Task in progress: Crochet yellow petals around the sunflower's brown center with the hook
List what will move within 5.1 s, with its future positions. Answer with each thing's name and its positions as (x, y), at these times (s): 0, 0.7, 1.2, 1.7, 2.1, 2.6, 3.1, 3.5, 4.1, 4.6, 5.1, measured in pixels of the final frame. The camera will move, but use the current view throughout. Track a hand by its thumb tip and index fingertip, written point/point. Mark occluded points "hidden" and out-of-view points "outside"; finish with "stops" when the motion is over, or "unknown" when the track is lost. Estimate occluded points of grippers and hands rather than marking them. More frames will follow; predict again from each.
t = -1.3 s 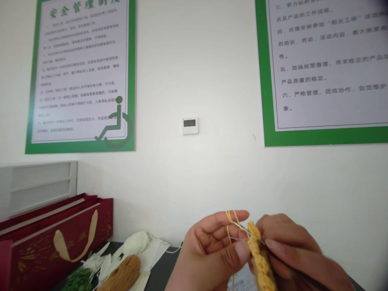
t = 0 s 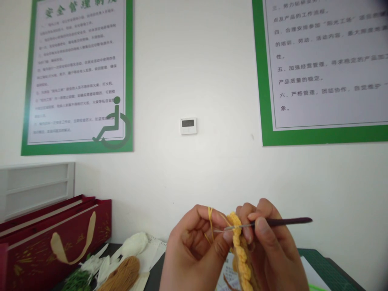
dark-handled crochet hook: (276, 222) (289, 267) (279, 228) (254, 240) (288, 229) (292, 221) (304, 216) (300, 263) (280, 217) (279, 212) (276, 212)
crocheted sunflower: (242, 257) (251, 260) (242, 259) (243, 254) (246, 262) (236, 255) (240, 227) (232, 224) (229, 223) (232, 232) (236, 238)
left hand: (241, 228)/(227, 228) (246, 242)/(231, 199) (235, 228)/(224, 199) (244, 235)/(225, 199) (241, 236)/(226, 202) (231, 225)/(222, 202) (232, 224)/(232, 207) (232, 221)/(222, 203) (233, 224)/(221, 204) (234, 225)/(221, 204) (233, 226)/(222, 200)
right hand: (259, 219)/(256, 232) (270, 251)/(274, 247) (255, 222)/(255, 231) (247, 239)/(252, 238) (268, 233)/(265, 228) (262, 219)/(256, 217) (270, 218)/(265, 214) (249, 240)/(244, 234) (258, 216)/(254, 217) (261, 210)/(259, 215) (260, 210)/(255, 214)

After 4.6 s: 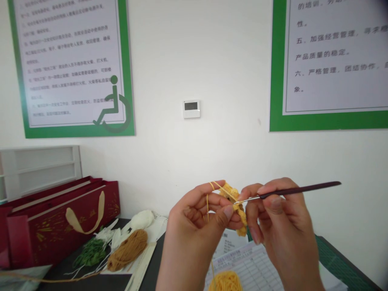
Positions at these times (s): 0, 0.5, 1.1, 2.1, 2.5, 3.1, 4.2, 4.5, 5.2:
dark-handled crochet hook: (288, 192) (284, 191) (300, 202) (301, 211) (286, 193) (282, 195) (289, 198) (279, 192) (293, 197)
crocheted sunflower: (236, 210) (240, 215) (255, 244) (225, 227) (231, 231) (229, 211) (241, 220) (240, 218) (237, 225)
left hand: (239, 204)/(226, 184) (238, 204)/(226, 180) (244, 211)/(234, 182) (228, 199)/(220, 181) (231, 201)/(223, 185) (229, 198)/(220, 186) (237, 206)/(228, 179) (236, 206)/(227, 183) (234, 205)/(223, 187)
right hand: (268, 190)/(265, 194) (267, 189)/(261, 194) (263, 198)/(263, 202) (252, 202)/(244, 203) (251, 193)/(244, 198) (244, 194)/(234, 197) (255, 195)/(251, 200) (261, 190)/(256, 195) (266, 200)/(261, 201)

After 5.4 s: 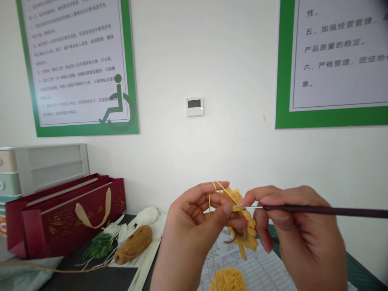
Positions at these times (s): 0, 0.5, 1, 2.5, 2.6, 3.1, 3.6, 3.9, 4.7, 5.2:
dark-handled crochet hook: (312, 209) (305, 200) (322, 210) (333, 221) (328, 217) (292, 196) (279, 190) (289, 194) (308, 199) (320, 227)
crocheted sunflower: (242, 225) (245, 227) (251, 227) (254, 232) (255, 233) (259, 239) (258, 243) (257, 243) (252, 242) (248, 240)
left hand: (239, 203)/(229, 186) (240, 204)/(231, 183) (243, 209)/(238, 182) (246, 212)/(238, 179) (247, 211)/(238, 180) (249, 211)/(237, 181) (248, 213)/(237, 183) (248, 213)/(236, 181) (240, 208)/(234, 187) (236, 206)/(229, 188)
right hand: (272, 204)/(266, 205) (269, 198)/(263, 198) (270, 200)/(264, 201) (271, 208)/(262, 209) (273, 205)/(266, 207) (277, 196)/(265, 200) (276, 194)/(257, 201) (277, 196)/(263, 202) (282, 202)/(276, 204) (275, 221)/(267, 217)

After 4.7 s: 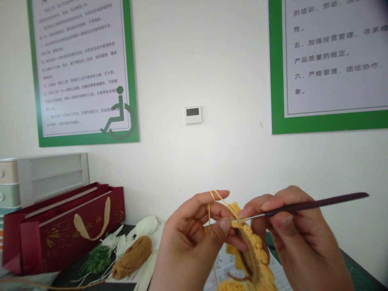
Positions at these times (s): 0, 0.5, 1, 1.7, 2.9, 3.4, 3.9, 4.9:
dark-handled crochet hook: (300, 206) (312, 234) (287, 262) (285, 260) (286, 243) (310, 217) (296, 225) (294, 218)
crocheted sunflower: (249, 251) (245, 249) (242, 243) (246, 236) (245, 236) (248, 248) (245, 247) (253, 249)
left hand: (236, 216)/(230, 195) (232, 214)/(226, 196) (239, 216)/(223, 190) (249, 215)/(226, 185) (245, 209)/(233, 192) (247, 226)/(242, 203) (247, 216)/(228, 201) (249, 222)/(237, 186)
right hand: (276, 210)/(270, 212) (270, 229)/(262, 225) (253, 239)/(249, 230) (243, 242)/(252, 232) (246, 224)/(250, 222) (287, 216)/(284, 216) (258, 217)/(264, 223) (266, 208)/(269, 219)

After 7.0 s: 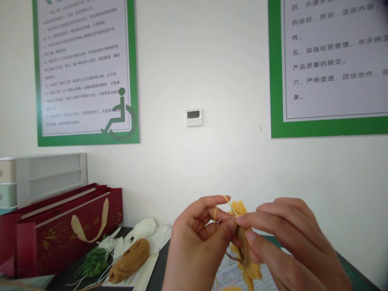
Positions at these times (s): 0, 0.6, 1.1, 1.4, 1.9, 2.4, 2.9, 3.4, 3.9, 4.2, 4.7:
dark-handled crochet hook: (261, 238) (260, 251) (282, 209) (294, 214) (323, 228) (303, 237) (267, 231) (333, 218) (291, 217) (280, 199) (282, 190)
crocheted sunflower: (244, 244) (237, 209) (248, 239) (246, 232) (253, 252) (240, 247) (253, 248) (262, 257) (259, 249) (256, 249) (261, 224)
yellow yarn ball: (232, 289) (232, 289) (232, 289) (232, 289) (232, 289) (232, 289) (232, 289) (232, 289) (232, 289) (232, 289) (248, 285)
left hand: (243, 218)/(229, 200) (243, 213)/(229, 194) (246, 214)/(237, 199) (249, 215)/(235, 195) (252, 225)/(246, 210) (240, 212)/(241, 205) (249, 224)/(255, 218) (257, 234)/(263, 231) (246, 220)/(251, 224) (250, 216)/(240, 206) (177, 198)/(170, 184)
right hand: (257, 234)/(249, 244) (250, 225)/(246, 233) (262, 199)/(263, 216) unknown

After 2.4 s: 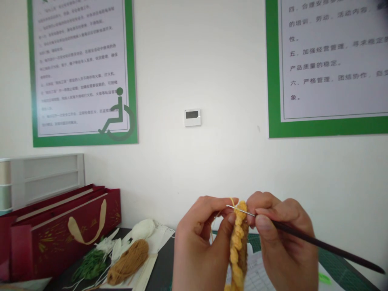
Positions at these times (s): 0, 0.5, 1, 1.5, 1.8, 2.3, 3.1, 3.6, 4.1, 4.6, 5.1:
dark-handled crochet hook: (300, 235) (265, 230) (328, 217) (289, 216) (278, 199) (280, 190) (313, 190) (294, 189) (296, 188) (293, 197) (290, 204)
crocheted sunflower: (239, 247) (251, 247) (260, 256) (258, 248) (254, 248) (259, 224) (301, 217) (279, 229) (288, 238) (271, 249) (260, 257)
yellow yarn ball: (229, 289) (229, 289) (229, 289) (229, 289) (229, 289) (246, 284) (213, 245) (211, 252) stops
left hand: (238, 212)/(239, 205) (247, 223)/(253, 217) (255, 233)/(261, 230) (245, 220)/(250, 223) (248, 216)/(238, 205) (176, 199)/(169, 184) (153, 193)/(154, 186) (231, 223)/(232, 198) (261, 218)/(255, 228) (199, 200)/(198, 194) (249, 222)/(222, 175)
right hand: (257, 216)/(264, 224) (261, 226)/(259, 240) (310, 215)/(306, 220) (263, 214)/(261, 214) (268, 199)/(264, 202) (274, 187)/(268, 191) (308, 184)/(306, 194) (291, 188)/(285, 191) (292, 189)/(286, 193) (284, 199)/(277, 204) (275, 207)/(269, 211)

